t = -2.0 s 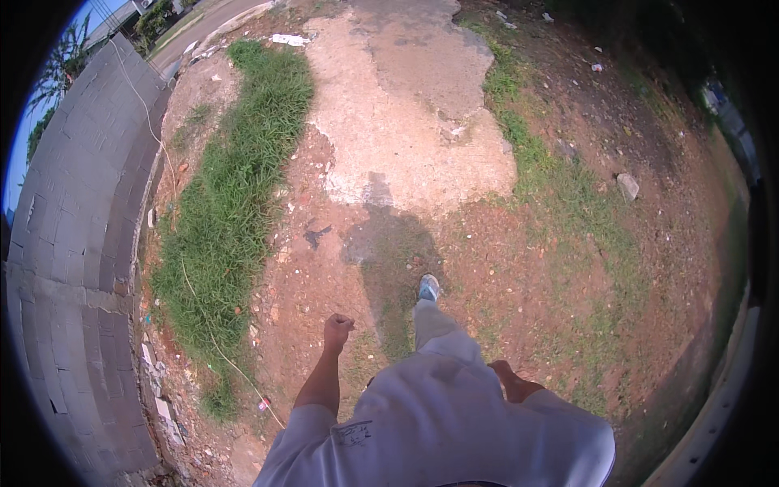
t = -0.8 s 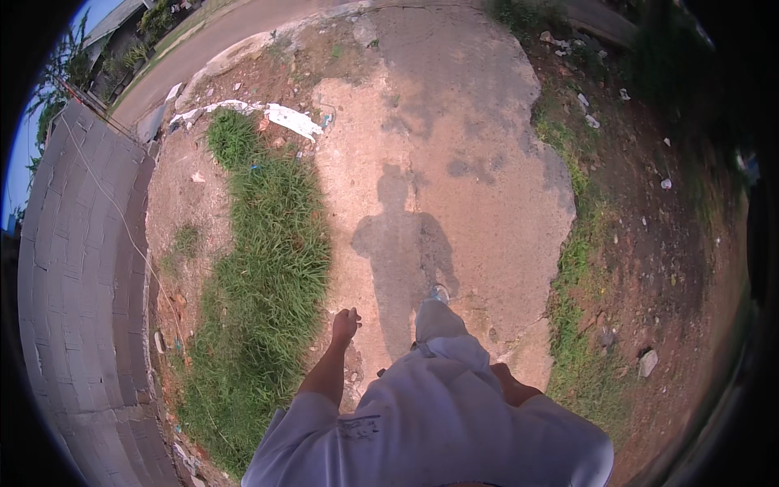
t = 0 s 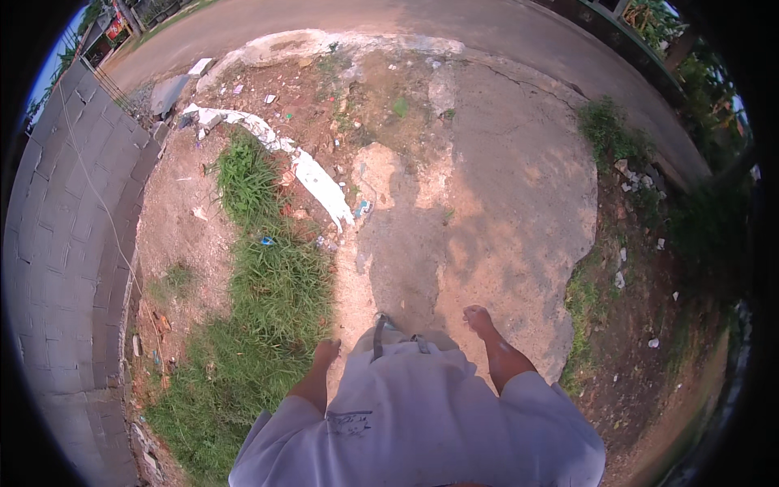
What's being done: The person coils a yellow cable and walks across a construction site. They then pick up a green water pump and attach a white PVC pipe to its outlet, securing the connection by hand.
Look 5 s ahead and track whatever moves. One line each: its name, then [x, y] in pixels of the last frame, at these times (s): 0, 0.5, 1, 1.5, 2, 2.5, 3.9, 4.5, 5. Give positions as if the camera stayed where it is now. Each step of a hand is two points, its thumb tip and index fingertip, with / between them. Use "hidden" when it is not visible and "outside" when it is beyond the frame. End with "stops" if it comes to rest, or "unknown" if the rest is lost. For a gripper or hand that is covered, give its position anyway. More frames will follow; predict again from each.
left hand: [342, 338]/[341, 348] [330, 217]/[322, 222] [298, 165]/[300, 173] [235, 80]/[240, 85] [216, 76]/[216, 82] [216, 74]/[216, 78] [171, 43]/[175, 45] [149, 53]/[153, 55] [137, 62]/[139, 63]
right hand: [468, 309]/[467, 310] [459, 213]/[458, 218] [363, 46]/[363, 51] [339, 67]/[342, 72] [281, 26]/[281, 28] [234, 11]/[236, 14] [169, 28]/[171, 30] [148, 46]/[149, 47] [124, 66]/[126, 65]

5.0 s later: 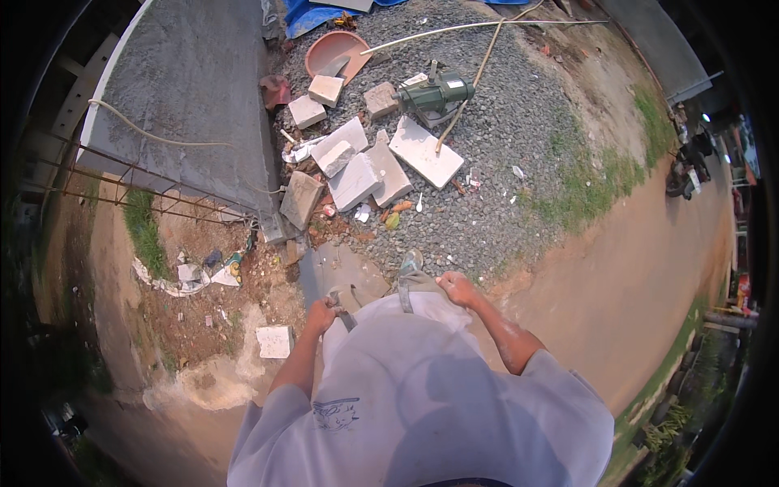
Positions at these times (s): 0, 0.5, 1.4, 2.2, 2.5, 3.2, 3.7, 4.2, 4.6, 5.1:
small white rectangular block: [337, 157] [337, 157] [337, 157] [341, 167] [337, 147] [343, 116] stops
left hand: [343, 308]/[334, 306] [348, 282]/[350, 279] [323, 207]/[326, 216] [324, 174]/[326, 185] [325, 154]/[323, 161] [347, 146]/[335, 147] [362, 157]/[348, 152] [339, 169]/[322, 174] [335, 167]/[327, 171] [339, 169]/[332, 172]
right hand: [438, 280]/[444, 288] [441, 235]/[450, 241] [383, 145]/[392, 147] [345, 152]/[355, 151] [347, 136]/[351, 136] [357, 114]/[361, 105] [347, 127]/[352, 109] [356, 135]/[362, 125] [368, 134]/[374, 123] [367, 135]/[366, 124]

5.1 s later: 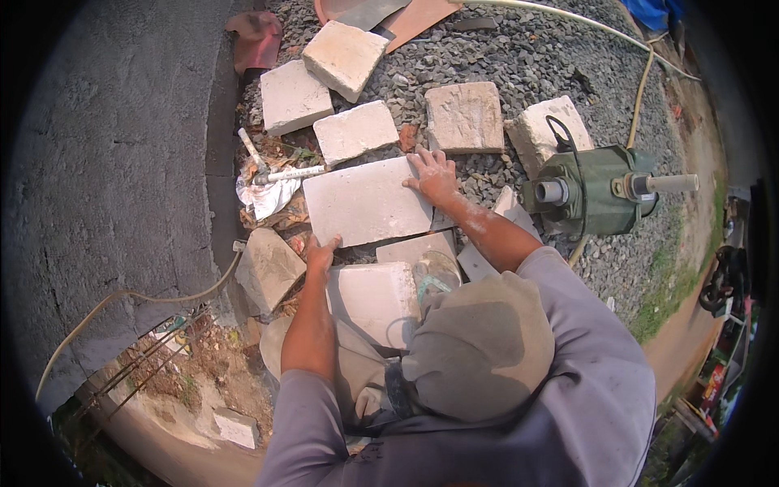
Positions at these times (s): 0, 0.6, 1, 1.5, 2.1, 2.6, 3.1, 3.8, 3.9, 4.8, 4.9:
small white rectangular block: [355, 131] [355, 131] [355, 131] [355, 131] [355, 131] [355, 131] [341, 132] stops
rough tan square block: [464, 117] [464, 117] [464, 117] [463, 114] [443, 101] [415, 107] [423, 108] stops
left hand: [336, 237]/[323, 234] [358, 200]/[346, 193] [375, 220]/[361, 212] [392, 238]/[371, 213] [393, 240]/[369, 217] [395, 242]/[371, 218] [395, 241]/[374, 220] [391, 242]/[373, 222] [391, 241]/[373, 222] [358, 235]/[341, 227] [337, 241]/[324, 239]
right hand: [407, 184]/[411, 156] [492, 266]/[483, 259] [472, 235]/[481, 215] [467, 132]/[492, 155] [454, 119]/[457, 129] [433, 126]/[434, 129] [368, 134]/[378, 100] [368, 163]/[363, 121] [368, 161]/[363, 118] [377, 150]/[375, 115] [370, 167]/[376, 143]

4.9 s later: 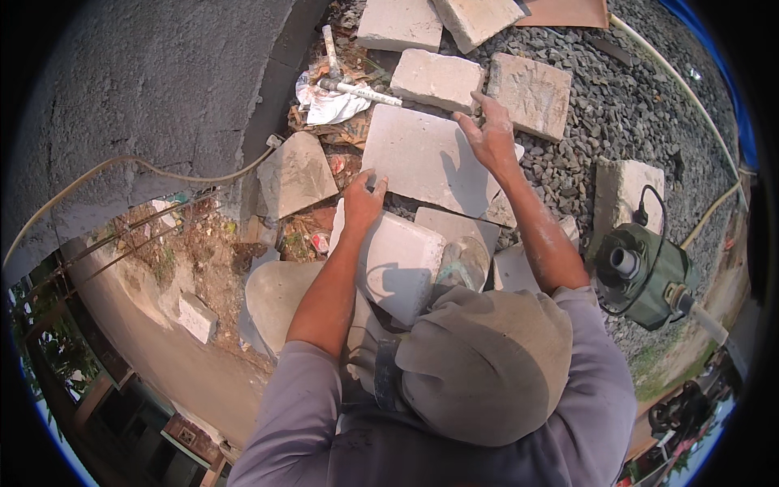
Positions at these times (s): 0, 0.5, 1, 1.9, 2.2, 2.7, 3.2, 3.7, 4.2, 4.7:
smooth white square block: [392, 259] [385, 257] [322, 248] [286, 230] stops
black power cord: [661, 237] [661, 237] [661, 237] [661, 237] [661, 237] [661, 237] [635, 271] [668, 322] [709, 324] [695, 362]
left hand: [383, 181]/[369, 173] [340, 219]/[329, 234] [268, 242]/[267, 263] [385, 186]/[346, 181] [405, 162]/[379, 149] [430, 171]/[416, 154] [518, 191]/[514, 182] [521, 191]/[516, 186] [583, 201]/[577, 189] [545, 200]/[535, 195]
right hand: [456, 126]/[472, 105] [416, 259]/[434, 226] [350, 232]/[360, 196] [487, 237]/[500, 224] [518, 277]/[533, 269] [654, 363]/[652, 354] [608, 288]/[620, 291] [646, 343]/[645, 339] [697, 349]/[700, 342] unknown

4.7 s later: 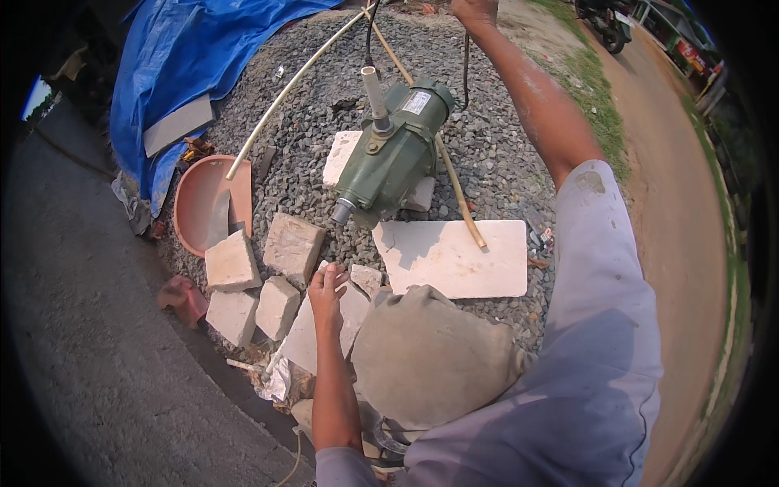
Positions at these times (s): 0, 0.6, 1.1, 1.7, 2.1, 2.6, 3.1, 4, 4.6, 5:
green water pump: [394, 152] [394, 152] [402, 152] [406, 153] [404, 154] [404, 155] [400, 163] [295, 287] [298, 291] [301, 295]
black power cord: [466, 55] [511, 108] hidden hidden hidden hidden hidden [336, 160] stops
left hand: [330, 265]/[338, 266] [330, 257]/[344, 255] [353, 222]/[369, 217] [355, 197]/[374, 202] [353, 201]/[379, 211] [347, 199]/[373, 202] [341, 203]/[361, 203] [257, 339]/[266, 327] [260, 343]/[266, 335] [267, 336]/[275, 331]
right hand: outside [503, 55]/[504, 60] [455, 75]/[450, 84] [452, 74]/[445, 87] [445, 71]/[436, 92] [446, 72]/[439, 92] [443, 75]/[435, 92] [318, 192]/[321, 201] [324, 217]/[320, 217] [319, 224]/[315, 219]

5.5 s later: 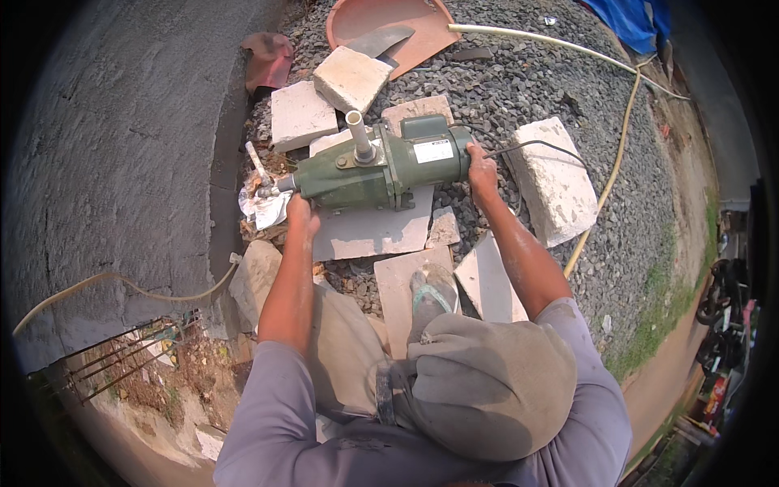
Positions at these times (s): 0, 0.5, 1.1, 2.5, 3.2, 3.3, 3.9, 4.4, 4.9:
black power cord: [548, 145] [570, 166] [535, 167] stops
white PVC pipe with elbow: [269, 191] [269, 191] [269, 191] [285, 194] [299, 189] [297, 191] [287, 184] [265, 182] [246, 177]
left hand: [304, 185]/[307, 179] [306, 202]/[314, 197] [271, 233]/[288, 228] [299, 185]/[309, 191] [305, 183]/[310, 186] [303, 183]/[308, 187] [287, 176]/[294, 180] [266, 173]/[273, 177] [241, 165]/[247, 170]
right hand: [473, 146]/[473, 144] [554, 161]/[564, 163] [435, 179]/[454, 144] [369, 166]/[379, 153] [376, 160]/[383, 151] stops

